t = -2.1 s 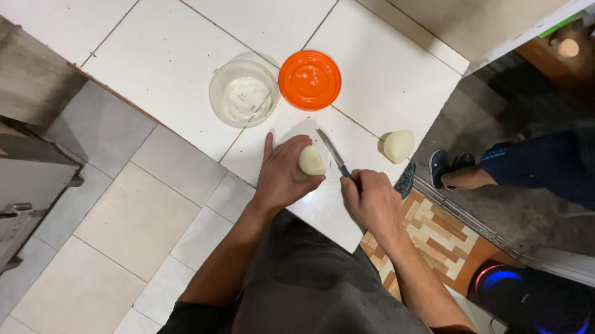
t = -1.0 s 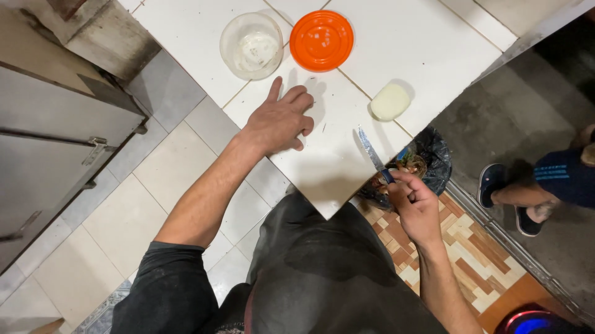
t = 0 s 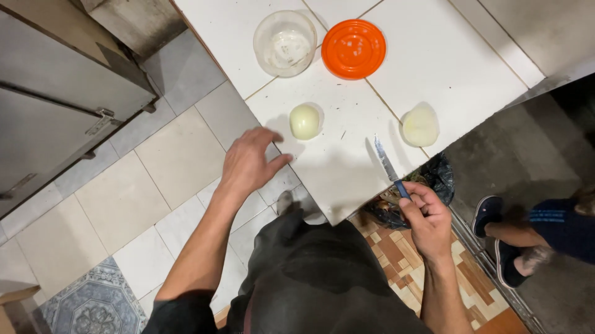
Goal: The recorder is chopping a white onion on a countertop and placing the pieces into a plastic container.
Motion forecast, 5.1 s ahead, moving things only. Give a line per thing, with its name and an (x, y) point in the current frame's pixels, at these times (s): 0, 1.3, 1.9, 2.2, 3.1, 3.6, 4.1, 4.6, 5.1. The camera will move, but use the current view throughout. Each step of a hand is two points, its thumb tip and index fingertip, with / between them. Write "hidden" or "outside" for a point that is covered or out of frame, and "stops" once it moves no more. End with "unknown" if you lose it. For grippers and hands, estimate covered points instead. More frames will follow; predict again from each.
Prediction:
blue-handled knife: (391, 173) (330, 134) (327, 133) (330, 144) (324, 133) (325, 137) (331, 162) (321, 134) (320, 137)
left hand: (289, 160)/(280, 141) (297, 147)/(325, 126) (297, 151)/(324, 125) (297, 150)/(323, 126) (299, 152)/(323, 125) (301, 152)/(323, 128) (300, 154)/(323, 130) stops
right hand: (402, 201)/(403, 185) (339, 154)/(339, 137) (337, 156)/(335, 137) (336, 168)/(335, 150) (333, 155)/(330, 136) (334, 159)/(332, 140) (346, 189)/(343, 172) (328, 156)/(328, 137) (328, 160)/(325, 140)

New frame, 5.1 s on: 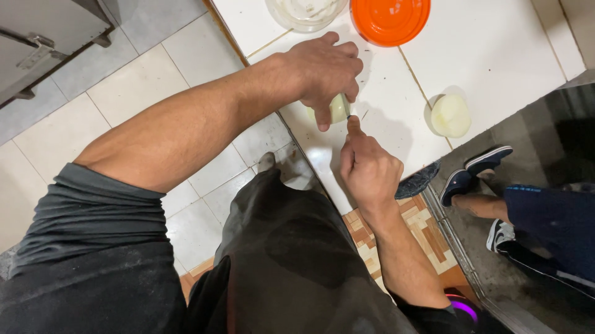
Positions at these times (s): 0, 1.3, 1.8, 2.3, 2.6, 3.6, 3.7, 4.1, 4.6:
blue-handled knife: (349, 113) (347, 113) (349, 154) (348, 127) (345, 118) (353, 153) (351, 141) (348, 119) (346, 119)
left hand: (317, 132)/(342, 103) (319, 133)/(344, 102) (319, 136)/(343, 108) (319, 136)/(341, 108) (321, 138)/(345, 107) (312, 136)/(359, 108) (311, 129)/(337, 112) stops
right hand: (356, 142)/(355, 117) (352, 140)/(353, 124) (356, 179)/(357, 167) (355, 156)/(356, 135) (349, 147)/(350, 127) (365, 185)/(364, 168) (361, 174)/(361, 153) (353, 150)/(354, 125) (351, 149)/(351, 130)

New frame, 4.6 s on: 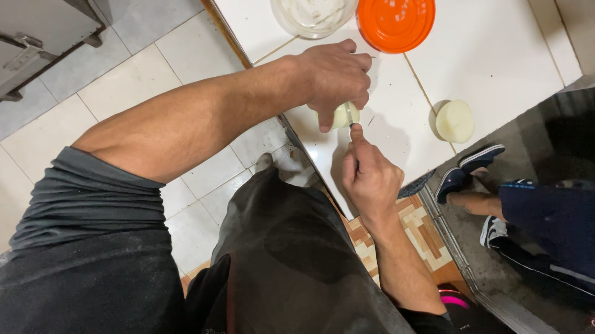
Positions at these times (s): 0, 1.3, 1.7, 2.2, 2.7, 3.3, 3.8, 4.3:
blue-handled knife: (351, 121) (349, 122) (349, 122) (349, 146) (352, 133) (347, 121) (345, 132) (357, 165)
right hand: (356, 151)/(356, 132) (353, 148)/(356, 130) (353, 149)/(353, 133) (353, 168)/(354, 163) (359, 161)/(361, 145) (352, 149)/(351, 133) (351, 159)/(352, 136) (365, 198)/(365, 181)

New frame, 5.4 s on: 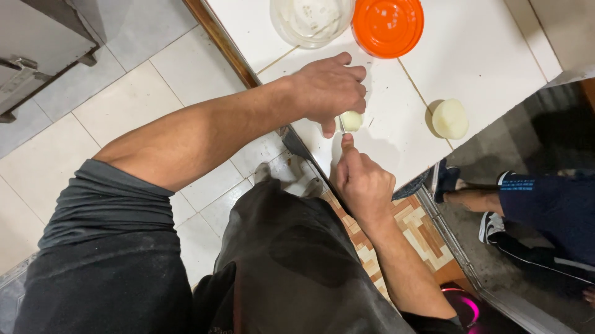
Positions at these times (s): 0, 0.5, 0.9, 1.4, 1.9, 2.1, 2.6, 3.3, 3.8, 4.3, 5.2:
blue-handled knife: (343, 131) (352, 167) (352, 142) (347, 127) (344, 132) (343, 132) (344, 130) (343, 141) (344, 143) (365, 166) (345, 128)
left hand: (322, 132)/(343, 117) (321, 131)/(345, 115) (312, 120)/(352, 105) (318, 120)/(343, 108) (320, 118)/(346, 107) (320, 120)/(345, 107) (318, 121)/(347, 105) (339, 156)/(365, 128) (341, 160)/(342, 127) (336, 155)/(336, 123) (319, 121)/(337, 110)
right hand: (353, 155)/(351, 137) (364, 198)/(361, 185) (364, 170)/(363, 151) (355, 152)/(353, 136) (351, 154)/(349, 138) (350, 157)/(348, 138) (352, 151)/(349, 141) (353, 156)/(346, 148) (352, 157)/(346, 152) (388, 187)/(378, 177) (361, 149)/(354, 137)

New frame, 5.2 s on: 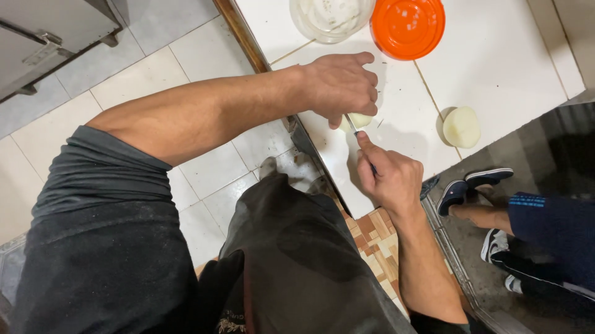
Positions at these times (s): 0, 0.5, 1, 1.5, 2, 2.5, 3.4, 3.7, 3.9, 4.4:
blue-handled knife: (355, 130) (353, 133) (350, 139) (352, 141) (351, 142) (365, 164) (355, 149) stops
left hand: (330, 122)/(348, 112) (329, 126)/(348, 116) (332, 126)/(351, 116) (335, 133)/(371, 122) (333, 132)/(371, 122) stops
right hand: (370, 152)/(364, 139) (365, 150)/(360, 146) (358, 153)/(358, 152) (362, 162)/(357, 153) (365, 164)/(356, 149) (379, 191)/(373, 177) (368, 170)/(358, 156) (361, 172)/(353, 164) (366, 176)/(359, 165) (363, 179)/(355, 160)

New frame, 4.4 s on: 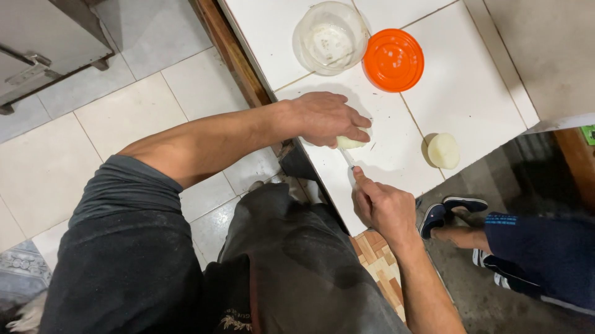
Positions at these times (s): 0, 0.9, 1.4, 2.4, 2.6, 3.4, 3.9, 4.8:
blue-handled knife: (351, 163) (375, 193) (379, 183) (359, 155) (359, 156) (355, 161) (397, 203) (374, 139)
left hand: (329, 145)/(365, 138) (331, 144)/(366, 138) (342, 157)/(368, 124) (340, 158)/(375, 140) (340, 157)/(374, 139) (339, 160)/(374, 141) (339, 159)/(371, 139) (374, 152)/(346, 124)
right hand: (362, 188)/(353, 172) (391, 220)/(388, 201) (388, 210)/(387, 194) (369, 175)/(363, 160) (369, 175)/(363, 160) (368, 180)/(358, 169) (414, 229)/(410, 211) (386, 160)/(384, 139)

